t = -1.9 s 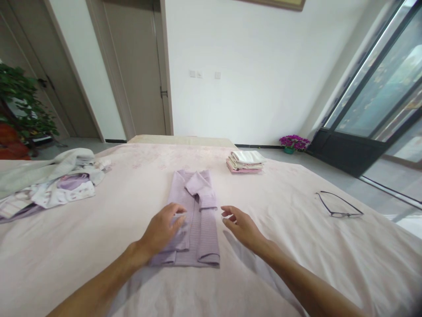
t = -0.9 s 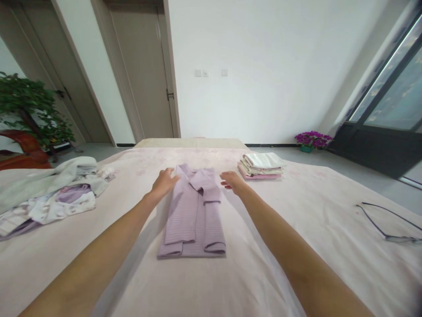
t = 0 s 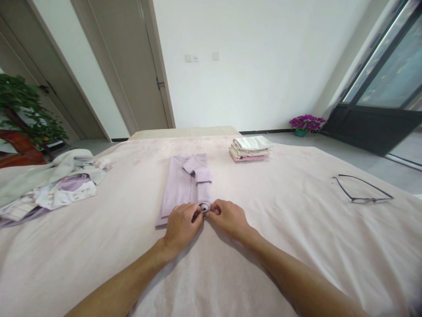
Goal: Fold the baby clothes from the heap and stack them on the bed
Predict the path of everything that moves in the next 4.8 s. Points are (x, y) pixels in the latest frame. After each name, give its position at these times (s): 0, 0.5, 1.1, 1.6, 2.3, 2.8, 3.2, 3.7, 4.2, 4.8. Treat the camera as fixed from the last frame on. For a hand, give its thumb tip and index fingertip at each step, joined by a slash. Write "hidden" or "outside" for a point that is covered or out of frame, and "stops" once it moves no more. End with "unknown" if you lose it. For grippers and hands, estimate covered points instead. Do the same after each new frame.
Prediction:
left hand: (202, 214)/(201, 216) (204, 214)/(201, 215) (195, 192)/(199, 188) (199, 181)/(200, 182) (196, 188)/(198, 182) (199, 217)/(202, 215) (200, 219)/(203, 215) (201, 231)/(205, 233) (201, 232)/(203, 236) (200, 223)/(203, 222)
right hand: (210, 213)/(213, 214) (215, 219)/(214, 222) (219, 216)/(217, 218) (220, 219)/(219, 221) (223, 219)/(221, 221) (223, 226)/(219, 225) (217, 220)/(212, 211) (215, 221)/(209, 216) (209, 216)/(208, 217) (214, 199)/(211, 199)

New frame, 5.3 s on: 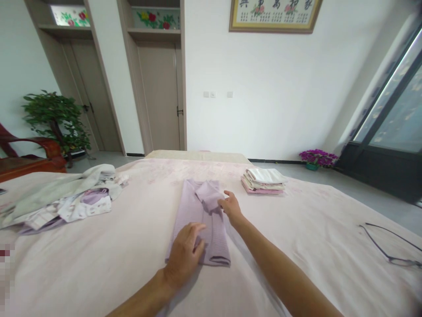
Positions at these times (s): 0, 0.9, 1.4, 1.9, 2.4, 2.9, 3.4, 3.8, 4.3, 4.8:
left hand: (202, 240)/(207, 229) (200, 193)/(202, 192) (208, 226)/(211, 228) (200, 190)/(201, 189) (187, 156)/(185, 157) (193, 163)/(194, 162) (217, 230)/(216, 233) (215, 229)/(218, 231) (214, 239)/(215, 241) (216, 239)/(219, 239)
right hand: (219, 201)/(219, 191) (219, 189)/(217, 190) (216, 184)/(216, 184) (215, 179)/(214, 180) (214, 195)/(211, 190) (213, 192)/(209, 190) (216, 186)/(212, 181) (216, 187)/(213, 180) (213, 188)/(213, 184) (214, 188)/(213, 184)

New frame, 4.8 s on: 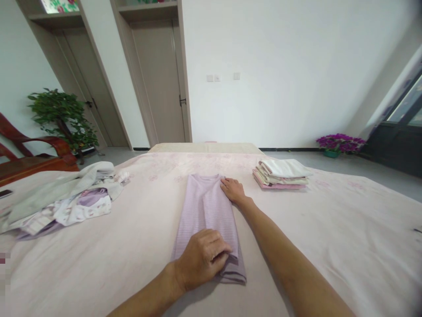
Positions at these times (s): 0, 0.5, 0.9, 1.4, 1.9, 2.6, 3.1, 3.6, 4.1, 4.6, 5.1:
lilac ribbed baby shirt: (207, 223) (206, 226) (206, 226) (206, 226) (206, 226) (206, 226) (206, 226) (206, 227) (205, 236) (204, 217) (205, 214)
left hand: (226, 254)/(230, 255) (198, 211)/(200, 216) (205, 244)/(208, 222) (191, 221)/(196, 211) (202, 196)/(198, 185) (195, 245)/(201, 223) (165, 258)/(175, 252) (173, 254)/(181, 252) (172, 273)/(177, 266) (179, 218)/(179, 226) (180, 216)/(176, 210)
right hand: (222, 185)/(221, 180) (221, 186)/(221, 178) (206, 209)/(209, 194) (203, 229)/(202, 216) (206, 211)/(207, 197) (210, 248)/(204, 225) (244, 260)/(230, 254) (237, 255)/(225, 244) (239, 282)/(225, 271) (227, 217)/(226, 223) (232, 217)/(233, 204)

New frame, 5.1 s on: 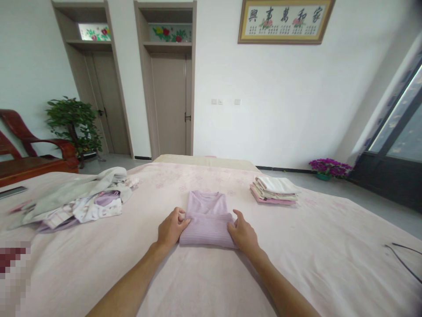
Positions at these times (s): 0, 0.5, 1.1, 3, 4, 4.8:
lilac ribbed baby shirt: (208, 221) (209, 222) (209, 218) (205, 211) (210, 226) (210, 227)
left hand: (188, 219)/(185, 214) (179, 241)/(193, 221) (186, 221)/(191, 221) (193, 205)/(187, 208) (185, 229)/(191, 220) (189, 244)/(199, 240)
right hand: (232, 223)/(233, 212) (242, 235)/(228, 224) (240, 240)/(227, 221) unknown

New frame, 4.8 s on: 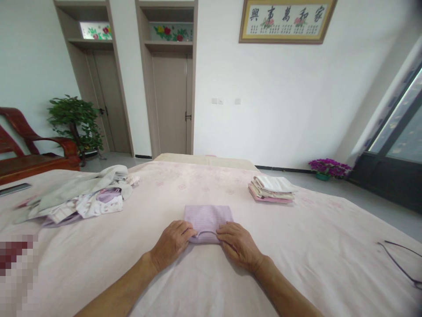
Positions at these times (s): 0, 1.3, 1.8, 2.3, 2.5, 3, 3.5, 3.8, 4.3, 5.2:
lilac ribbed baby shirt: (208, 223) (258, 184) (278, 179) stops
pale grey-green long-sleeved baby shirt: (78, 188) (78, 188) (78, 188) (78, 188) (78, 188) (78, 188) (78, 188) (78, 188) (61, 192) (162, 243)
left hand: (187, 238)/(196, 235) (193, 232)/(199, 224) (196, 231)/(200, 228) (197, 231)/(201, 229) (197, 231)/(201, 231) (189, 231)/(197, 231) (130, 201)/(131, 193) (110, 194)/(107, 189) (105, 176)/(108, 173) (147, 209)/(153, 207)
right hand: (225, 243)/(215, 240) (264, 186)/(269, 186) (282, 175)/(281, 176) (290, 182)/(296, 182) (280, 178)/(284, 174) (238, 211)/(235, 203) (226, 236)/(225, 223) (227, 233)/(225, 223) (228, 231)/(225, 222) (223, 236)/(220, 227)

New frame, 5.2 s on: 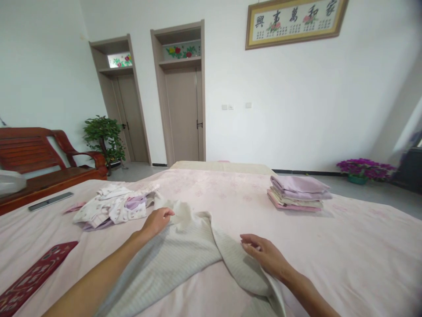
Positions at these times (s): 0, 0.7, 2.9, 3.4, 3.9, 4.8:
pale grey-green long-sleeved baby shirt: (185, 251) (218, 251) (229, 232) (229, 240) (229, 246) (238, 247)
left hand: (168, 216)/(174, 214) (186, 212)/(189, 211) (179, 209)/(178, 203) unknown
right hand: (245, 246)/(241, 236) (293, 230)/(287, 229) (293, 177)/(284, 176) unknown

